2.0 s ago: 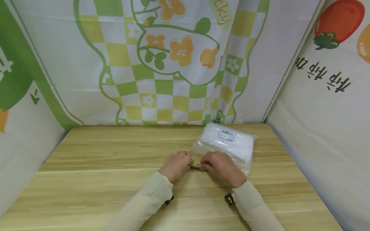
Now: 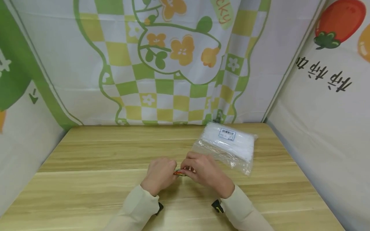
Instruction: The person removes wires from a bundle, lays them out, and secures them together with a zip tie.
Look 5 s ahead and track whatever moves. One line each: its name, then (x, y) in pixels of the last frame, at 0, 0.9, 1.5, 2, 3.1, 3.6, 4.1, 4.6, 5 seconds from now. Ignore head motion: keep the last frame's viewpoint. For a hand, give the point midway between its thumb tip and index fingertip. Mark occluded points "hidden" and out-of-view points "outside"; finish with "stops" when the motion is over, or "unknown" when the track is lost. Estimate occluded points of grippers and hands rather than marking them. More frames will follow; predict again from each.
bundle of colored wires: (179, 173) (178, 174) (174, 172) (171, 171) (166, 166) stops
green wire: hidden hidden hidden (181, 166) (186, 159) (186, 158) (188, 159) stops
left hand: (170, 172) (166, 174) (166, 173) (163, 172) (160, 167) (162, 169) stops
right hand: (176, 170) (177, 171) (182, 168) (187, 164) (198, 155) (202, 153) (204, 153) (206, 153) (207, 153)

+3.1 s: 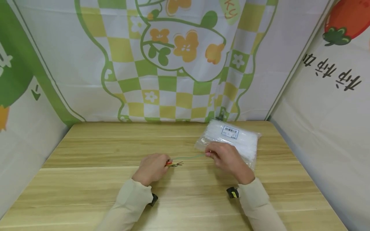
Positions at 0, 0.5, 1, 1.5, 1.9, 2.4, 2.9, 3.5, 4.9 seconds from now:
bundle of colored wires: (169, 164) (169, 164) (170, 165) (171, 165) (171, 166) (171, 169) (168, 169) (161, 173) (135, 175)
green wire: (188, 157) (189, 156) (191, 157) (193, 158) (193, 158) (194, 161) (191, 165) (191, 167) (185, 172)
left hand: (162, 165) (164, 167) (165, 168) (165, 168) (166, 168) (169, 172) (163, 173) (160, 178) (135, 179)
right hand: (201, 154) (205, 152) (207, 152) (209, 152) (210, 152) (209, 157) (205, 163) (211, 160) (225, 165)

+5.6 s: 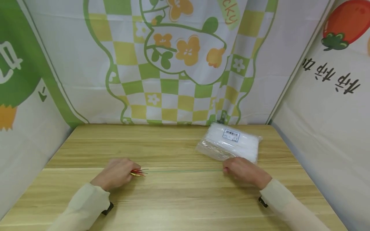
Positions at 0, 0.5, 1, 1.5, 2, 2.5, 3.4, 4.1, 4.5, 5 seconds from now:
bundle of colored wires: (135, 172) (136, 173) (125, 173) (138, 169) (153, 169) (166, 171) (180, 175) (173, 171) stops
left hand: (128, 172) (132, 177) (125, 177) (135, 173) (148, 171) (159, 173) (171, 176) (167, 175) (166, 178) (164, 176)
right hand: (221, 170) (215, 171) (217, 172) (217, 169) (209, 170) (200, 170) (186, 173) (203, 166) (208, 165) (198, 173)

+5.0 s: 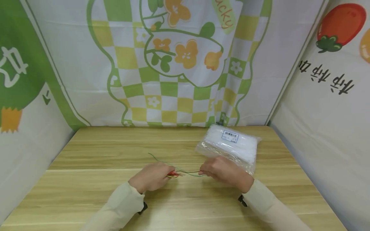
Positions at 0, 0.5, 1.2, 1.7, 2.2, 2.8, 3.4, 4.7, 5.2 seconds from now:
bundle of colored wires: (172, 174) (163, 177) (148, 174) (143, 174) (138, 174) (139, 174) (139, 169) (137, 171) (136, 174)
black wire: (190, 172) (192, 167) (190, 171) (188, 171) (186, 171) (184, 171) (184, 167) (182, 174) (183, 172)
left hand: (164, 176) (162, 179) (150, 177) (144, 177) (138, 176) (133, 171) (129, 166) (135, 176) (134, 177)
right hand: (197, 173) (210, 164) (219, 168) (223, 168) (218, 168) (219, 171) (222, 170) (215, 172) (217, 172)

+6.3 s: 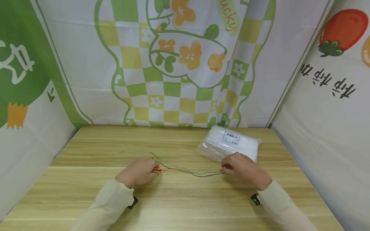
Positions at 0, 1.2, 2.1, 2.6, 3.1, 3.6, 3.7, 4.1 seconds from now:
bundle of colored wires: (157, 169) (181, 173) (171, 171) (166, 169) (160, 160) (165, 159) (165, 159) (161, 159)
yellow wire: hidden hidden (193, 167) (194, 166) (188, 161) (185, 161) (184, 158) (183, 158)
left hand: (152, 172) (175, 175) (168, 174) (168, 170) (158, 164) (164, 164) stops
right hand: (218, 170) (189, 173) (199, 165) (211, 163) (208, 159) (192, 168) (191, 167) (192, 164)

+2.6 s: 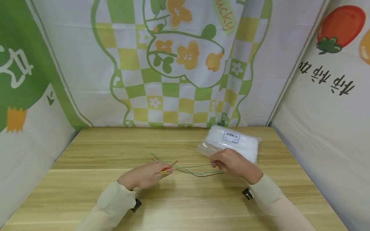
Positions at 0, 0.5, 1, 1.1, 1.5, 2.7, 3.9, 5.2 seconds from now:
bundle of colored wires: (165, 170) (159, 161) (164, 160) (164, 160) (160, 160) (164, 168) (166, 168) (169, 170)
yellow wire: (194, 166) (188, 162) (184, 161) (183, 158) (182, 158) (189, 165) (193, 167) (191, 172)
left hand: (168, 170) (158, 165) (163, 165) (163, 164) (161, 164) (164, 176) (164, 177) (167, 176)
right hand: (210, 163) (207, 159) (192, 168) (190, 168) (191, 165) (202, 165) (209, 165) (206, 168)

